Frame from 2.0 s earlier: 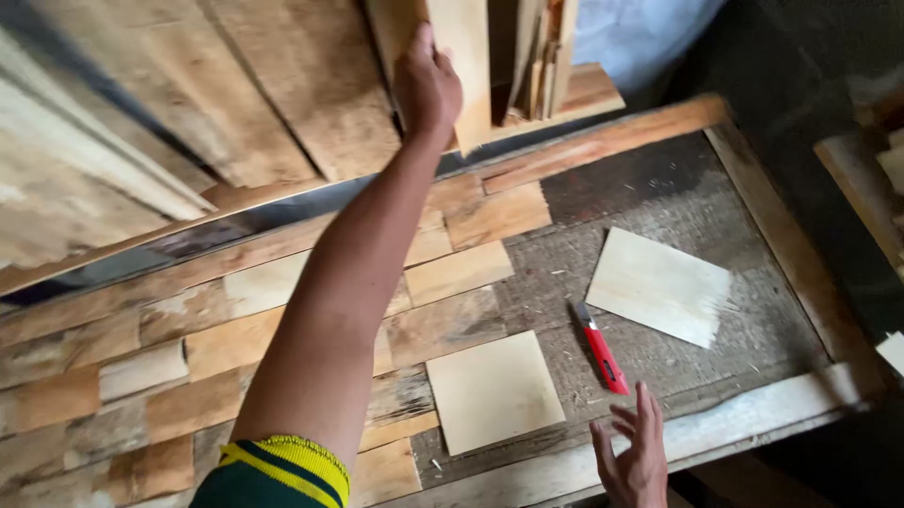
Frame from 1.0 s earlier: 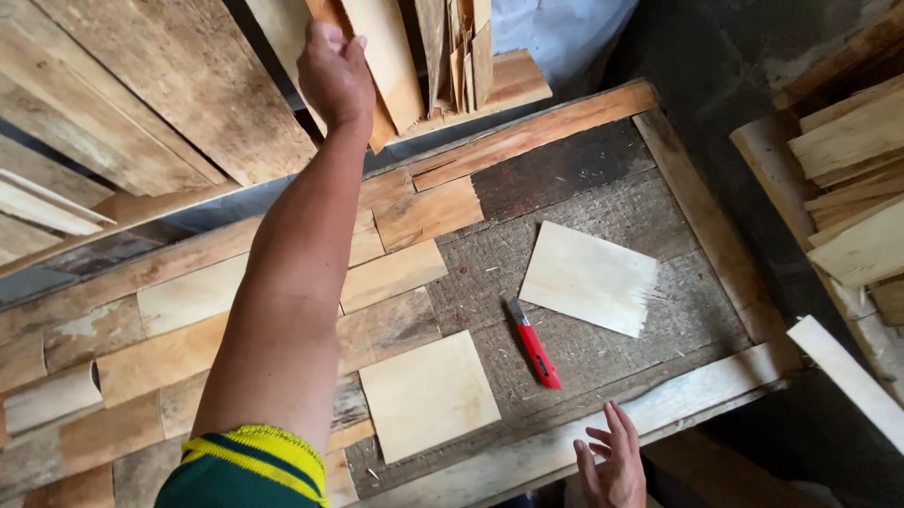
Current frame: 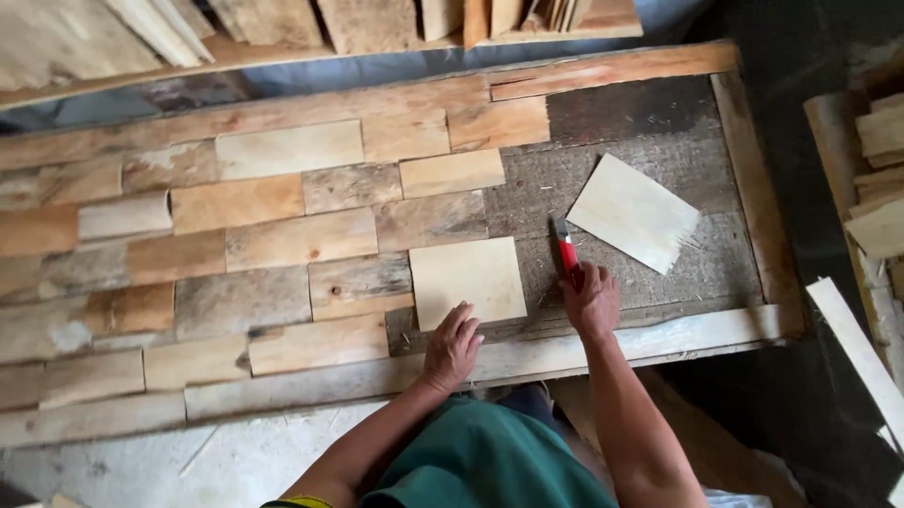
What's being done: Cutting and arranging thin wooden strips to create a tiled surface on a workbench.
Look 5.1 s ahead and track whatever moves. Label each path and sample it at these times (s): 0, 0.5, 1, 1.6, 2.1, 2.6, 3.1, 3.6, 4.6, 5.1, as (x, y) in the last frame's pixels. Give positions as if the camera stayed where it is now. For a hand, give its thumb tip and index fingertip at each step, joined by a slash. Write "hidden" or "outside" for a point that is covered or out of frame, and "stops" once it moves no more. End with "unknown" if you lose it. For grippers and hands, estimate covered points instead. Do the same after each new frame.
red utility knife: (566, 251) (559, 283) (633, 258) (468, 312) (406, 312) (431, 301) (513, 288) (515, 281) (542, 243) (539, 229)
pale rectangular veneer sheet: (468, 282) (468, 282) (468, 282) (468, 282) (468, 282) (468, 282) (433, 280) (433, 277) (494, 278) (519, 260)
left hand: (480, 338)/(476, 320) (495, 379)/(470, 338) (474, 365)/(441, 336) (423, 336)/(404, 318) (406, 334)/(389, 322) (387, 324)/(373, 318) (390, 317)/(381, 318) (389, 315)/(382, 316) (519, 337)/(506, 321) (567, 300)/(551, 286)
right hand: (561, 286)/(584, 265) (581, 297)/(579, 280) (632, 275)/(639, 263) (492, 308)/(481, 304) (430, 305)/(419, 303) (465, 298)/(445, 294) (539, 282)/(525, 282) (543, 277)/(527, 278) (565, 251)/(559, 242) (552, 241)/(547, 229)

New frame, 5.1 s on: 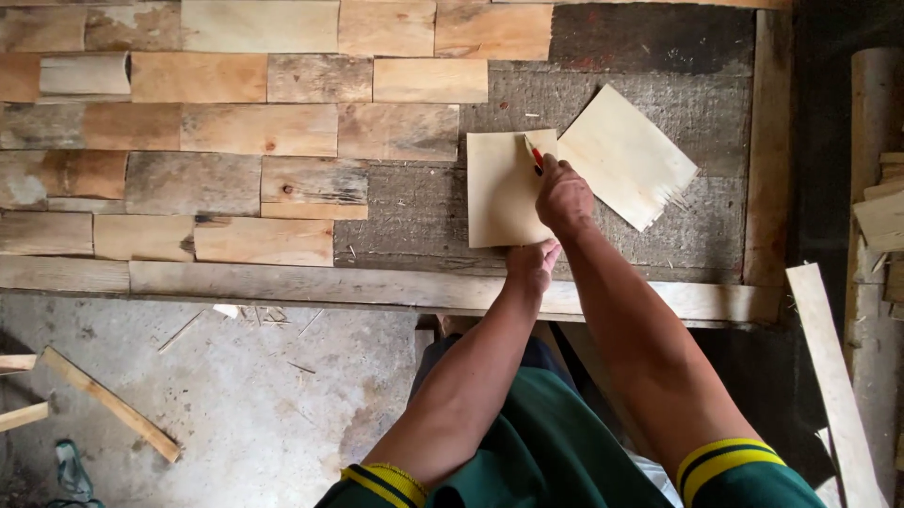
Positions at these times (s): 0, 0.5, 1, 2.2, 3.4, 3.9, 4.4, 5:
red utility knife: (538, 159) (530, 159) (522, 168) (522, 162) (522, 189) (525, 194) (524, 209) (524, 231)
left hand: (552, 240)/(539, 223) (532, 256)/(533, 265) (498, 246)/(510, 224) (496, 233)/(503, 210) (502, 215)/(493, 200) (505, 215)/(496, 198) (488, 226)/(508, 196) (478, 231)/(506, 204)
right hand: (550, 176)/(547, 161) (540, 183)/(548, 155) (532, 204)/(530, 154) (540, 184)/(527, 149) (535, 212)/(528, 183) (538, 216)/(532, 187) (533, 230)/(529, 199) (533, 257)/(530, 223)

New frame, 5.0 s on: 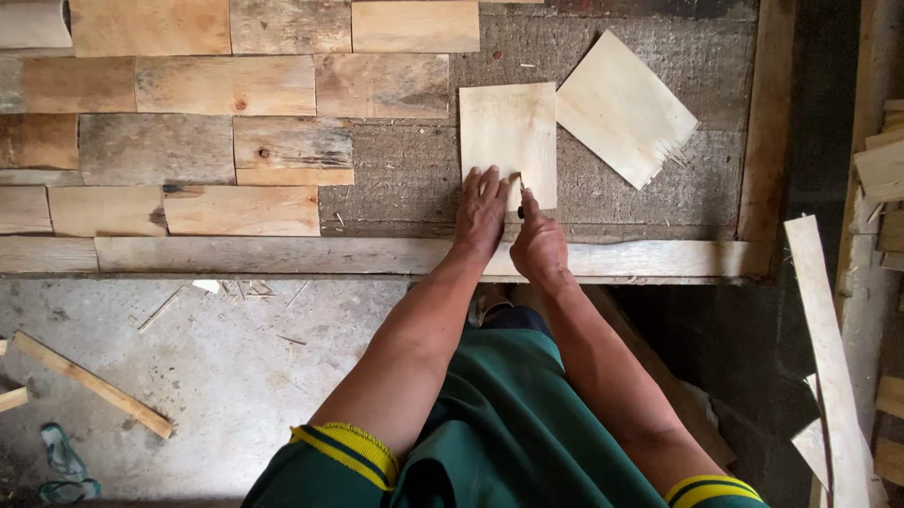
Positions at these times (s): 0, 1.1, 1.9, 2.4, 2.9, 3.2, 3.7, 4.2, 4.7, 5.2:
red utility knife: (523, 203) (568, 197) (657, 158) (617, 167) stops
pale rectangular veneer sheet: (507, 145) (483, 160) (495, 163) (489, 164) (457, 173) (441, 180) (414, 168) stops
narrow pale veneer strip: hidden (531, 156) (629, 126) (622, 103) stops
left hand: (475, 205)/(503, 175) (479, 204)/(474, 183) (460, 214)/(456, 208) (463, 215)/(460, 206) (498, 193)/(480, 197) (448, 191)/(460, 195) (337, 201)/(330, 184) (336, 197)/(339, 172) (345, 202)/(350, 174) (345, 199)/(349, 174)
right hand: (533, 229)/(528, 195) (538, 214)/(567, 210) (637, 173)/(668, 167) (515, 210)/(532, 195) (501, 223)/(508, 227) (492, 208)/(502, 194) (468, 174)/(468, 173) (461, 168)/(464, 165) stops

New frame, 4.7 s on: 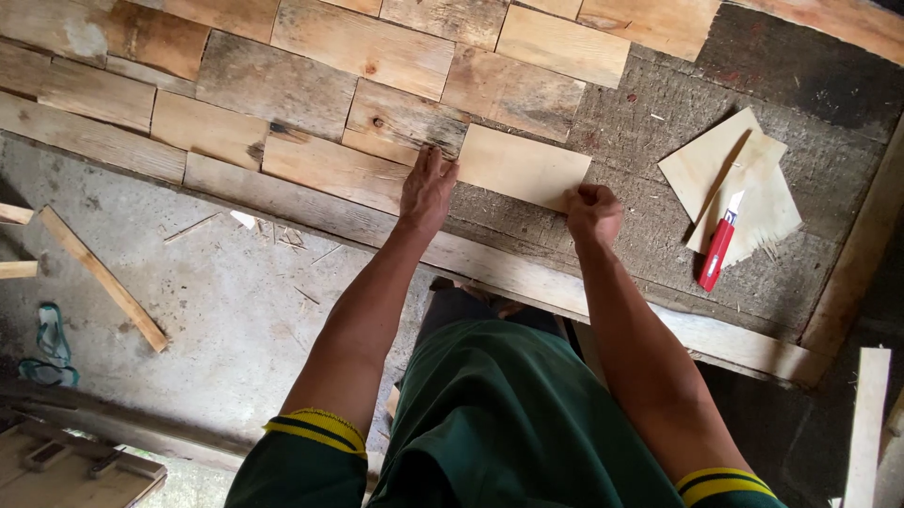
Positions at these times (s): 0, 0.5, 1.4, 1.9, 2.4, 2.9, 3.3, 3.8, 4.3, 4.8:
pale rectangular veneer sheet: (523, 168) (522, 170) (642, 135) (637, 136) (633, 137) (635, 141) (633, 144) (612, 148) stops
pale veneer sheet with ragged edge: (730, 185) (730, 185) (730, 185) (730, 185) (730, 185) (730, 185) (730, 185) (720, 199) (761, 211) (761, 221)
narrow pale veneer strip: (737, 189) (737, 189) (737, 189) (737, 189) (737, 189) (737, 189) (737, 189) (737, 189) (771, 213) (767, 225)
left hand: (441, 185)/(456, 160) (443, 183)/(456, 160) (452, 191)/(451, 161) (453, 191)/(451, 160) (466, 176)/(453, 150) (568, 169)/(585, 134) (552, 164)/(580, 137) (542, 164)/(578, 139) (545, 165)/(579, 137) (548, 158)/(566, 142)
right hand: (570, 193)/(579, 191) (570, 195)/(579, 193) (706, 161)/(708, 162) (702, 157)/(702, 156) (699, 157)/(700, 158) (694, 162)/(697, 164) (706, 170)/(705, 169) (729, 195)/(782, 179) (774, 204)/(807, 202) (737, 257)/(778, 267)

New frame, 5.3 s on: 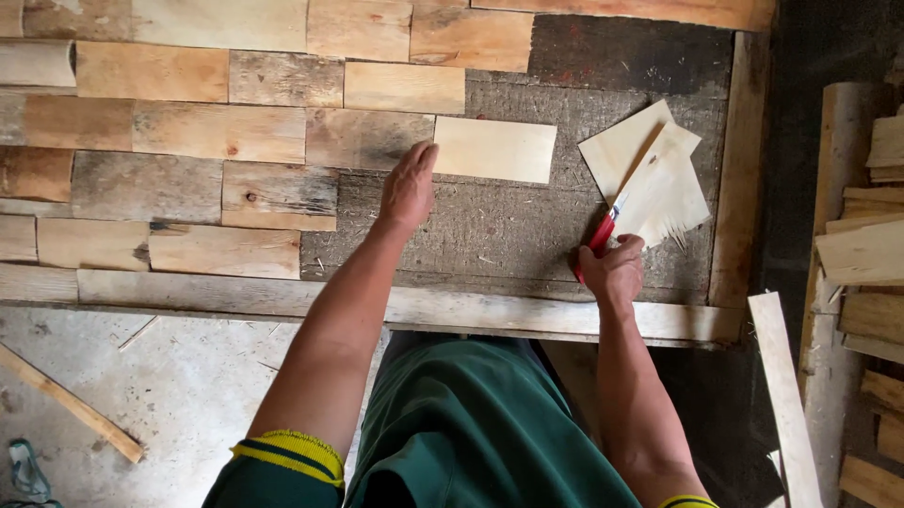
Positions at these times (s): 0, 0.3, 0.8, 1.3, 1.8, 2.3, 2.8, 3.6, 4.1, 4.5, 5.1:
red utility knife: (600, 236) (617, 234) (547, 233) (514, 267) stops
narrow pale veneer strip: (654, 176) (654, 176) (654, 176) (654, 176) (654, 176) (654, 176) (654, 176) (654, 176) (654, 176) (623, 180) (665, 133)
tan rectangular veneer tile: (404, 87) (404, 87) (404, 87) (404, 87) (404, 87) (394, 104) (393, 102) (394, 102) (376, 108) stops
left hand: (421, 177)/(433, 146) (431, 244)/(423, 219) (435, 290)/(419, 258) (392, 231)/(377, 209) (373, 158)/(348, 120) (375, 148)/(352, 113) (372, 143)/(352, 111) (373, 141)/(349, 109) (364, 143)/(334, 112) (441, 237)/(432, 219) (464, 302)/(460, 268)
right hand: (587, 250)/(626, 239) (610, 247)/(622, 245) (556, 242)/(558, 227) (504, 235)/(516, 212) (464, 114)/(467, 121) (453, 113)/(461, 118) (451, 111)/(457, 119) (451, 113)/(461, 117) (563, 168)/(595, 155) (590, 215)/(644, 205) (664, 179)/(711, 147)

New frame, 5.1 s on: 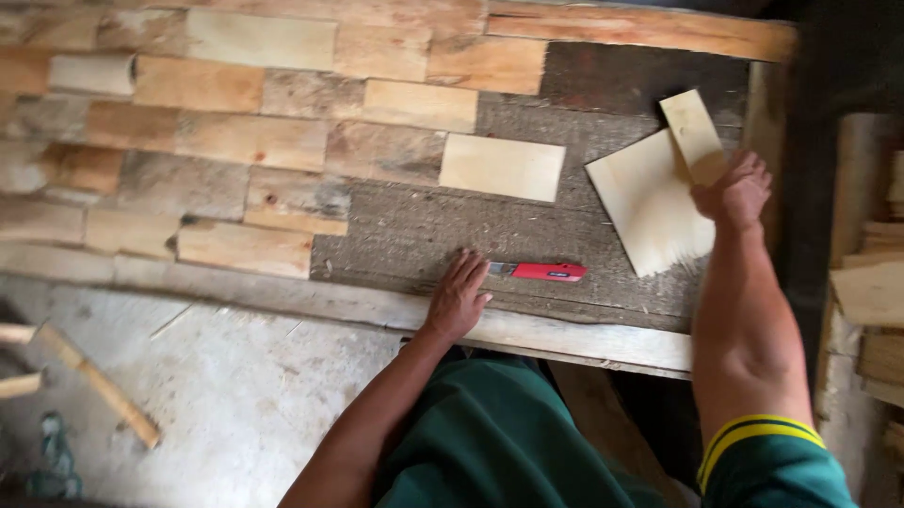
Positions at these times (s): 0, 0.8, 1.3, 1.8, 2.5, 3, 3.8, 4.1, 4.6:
red utility knife: (538, 271) (538, 271) (538, 271) (538, 271) (530, 275) (656, 317) (611, 243) (607, 240) (604, 260)
pale veneer sheet with ragged edge: (651, 203) (641, 203) (612, 212) (475, 242) (422, 238) (551, 244) (542, 250) stops
narrow pale veneer strip: (695, 140) (667, 158) stops
left hand: (488, 297)/(486, 263) (497, 285)/(499, 275) (530, 273)/(503, 229) (418, 243)/(414, 233) (371, 249)/(371, 246) (508, 244)/(503, 252) (576, 283)/(593, 263) (569, 282)/(592, 261) (568, 285)/(594, 260)
right hand: (695, 186)/(744, 153) (614, 243)/(629, 238) (684, 225)/(668, 228) (638, 224)/(634, 211) (557, 286)/(551, 275) (635, 330)/(655, 323) (609, 261)/(620, 237) (615, 256)/(617, 235) (610, 278)/(611, 257)

